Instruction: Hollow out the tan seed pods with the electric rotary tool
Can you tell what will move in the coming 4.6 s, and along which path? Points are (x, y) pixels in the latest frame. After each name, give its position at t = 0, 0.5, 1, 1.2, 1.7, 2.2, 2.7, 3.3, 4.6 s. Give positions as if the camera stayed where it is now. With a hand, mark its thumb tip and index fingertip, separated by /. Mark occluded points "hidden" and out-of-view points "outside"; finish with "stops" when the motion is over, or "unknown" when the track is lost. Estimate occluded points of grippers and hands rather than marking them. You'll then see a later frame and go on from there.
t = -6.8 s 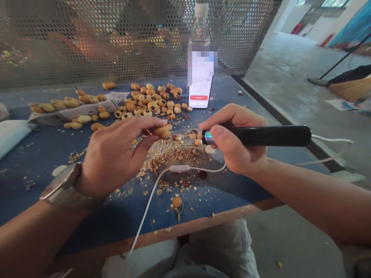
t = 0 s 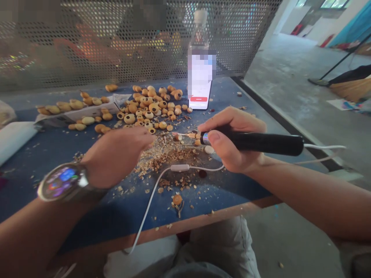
black electric rotary tool: (248, 142) (247, 143) (246, 143) (249, 143) (250, 153) (249, 152) (249, 143) (235, 124) (200, 142)
tan seed pod: hidden hidden (156, 141) (165, 134) (167, 134) (167, 135) (165, 132) hidden (160, 142)
right hand: (206, 135)/(200, 134) (204, 137)/(199, 136) (205, 137)/(199, 136) (205, 136)/(199, 136) (204, 146)/(199, 147) (204, 144)/(199, 146) (209, 134)/(203, 128) (206, 120)/(201, 104) (193, 150)/(183, 139)

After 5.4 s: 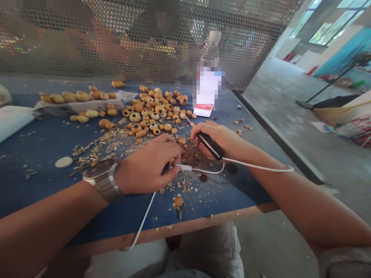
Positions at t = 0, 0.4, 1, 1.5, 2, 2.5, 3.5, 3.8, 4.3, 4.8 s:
black electric rotary tool: (208, 144) (207, 145) (230, 149) (228, 155) (226, 155) (226, 158) (224, 163) (232, 161) (233, 163) (224, 167)
tan seed pod: (170, 153) (172, 158) (167, 145) (171, 149) (172, 150) (172, 151) (172, 154) (174, 151) stops
thin metal pick: hidden hidden (192, 141) (186, 146) (185, 146) (186, 148) (188, 152) (191, 147) (192, 148) (189, 150)
left hand: (177, 167)/(175, 169) (177, 166)/(177, 165) (172, 154)/(176, 142) (179, 155)/(176, 145) unknown
right hand: (203, 149)/(192, 141) (197, 145)/(192, 140) (200, 149)/(211, 137) (198, 150)/(206, 144) (197, 150)/(204, 144) unknown

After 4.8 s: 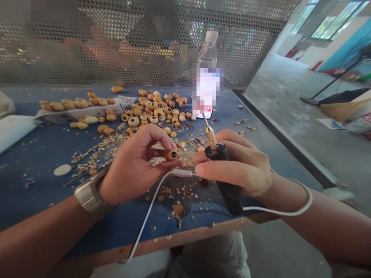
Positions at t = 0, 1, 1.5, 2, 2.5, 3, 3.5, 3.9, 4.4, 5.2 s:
black electric rotary tool: (224, 175) (224, 175) (221, 174) (228, 170) (237, 166) (236, 167) (230, 169) (232, 167) (235, 168) (240, 165)
tan seed pod: (171, 154) (171, 152) (173, 154) (173, 152) (169, 147) (169, 150) (169, 151) (169, 152) (166, 149) (166, 151)
thin metal pick: (185, 157) (187, 157) (188, 157) (191, 154) (192, 152) (190, 153) (187, 155) (188, 156) (189, 154) (190, 150)
left hand: (182, 161)/(168, 152) (178, 158)/(169, 150) (178, 159)/(172, 153) (175, 158)/(173, 151) (169, 153)/(169, 145) (176, 156)/(171, 147) (179, 158)/(172, 149) (171, 150)/(172, 152) (165, 146)/(167, 146) (181, 164)/(168, 150)
right hand: (205, 170)/(197, 172) (204, 175)/(194, 169) (204, 168)/(192, 170) (204, 166)/(193, 162) (205, 162)/(205, 155) (203, 163)/(205, 158) (199, 161)/(202, 159) (199, 161)/(204, 158) (199, 166)/(207, 159) (202, 162)/(210, 152)

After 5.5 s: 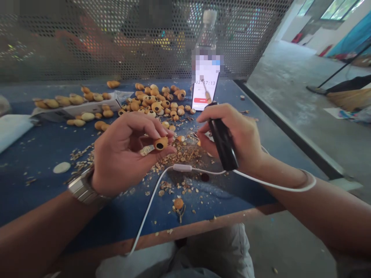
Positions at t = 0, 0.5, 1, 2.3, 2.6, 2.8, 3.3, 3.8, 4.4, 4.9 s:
black electric rotary tool: (220, 135) (218, 137) (255, 121) (259, 140) (258, 137) (254, 141) (241, 155) (247, 161) (245, 160) (242, 159)
tan seed pod: (161, 143) hidden hidden (167, 136) (168, 135) (170, 140) (175, 143) stops
left hand: (175, 152)/(159, 140) (174, 153)/(182, 153) (182, 168)/(179, 168) (172, 145)/(173, 132) (170, 144)/(174, 133) (170, 145)/(177, 137) (175, 148)/(182, 139) (175, 150)/(180, 141) stops
right hand: (203, 136)/(198, 126) (196, 137)/(196, 127) (248, 101)/(209, 124) (222, 132)/(209, 136) (223, 126)/(210, 133) (219, 134)/(207, 137) (204, 150)/(197, 152) (206, 151)/(200, 160) (205, 151)/(201, 158) (203, 151)/(199, 156)

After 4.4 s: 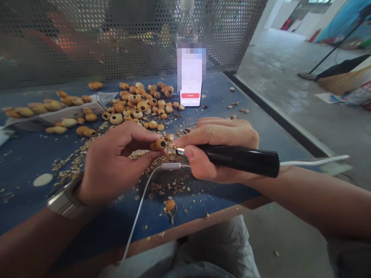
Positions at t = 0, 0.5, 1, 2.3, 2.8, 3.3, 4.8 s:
black electric rotary tool: (226, 157) (224, 156) (226, 156) (229, 154) (232, 154) (230, 152) (216, 156)
right hand: (184, 151)/(181, 159) (182, 151)/(178, 157) (182, 150)/(179, 155) (184, 149)/(182, 157) (183, 147)/(180, 155) (183, 147)/(178, 155) (178, 150)/(166, 158)

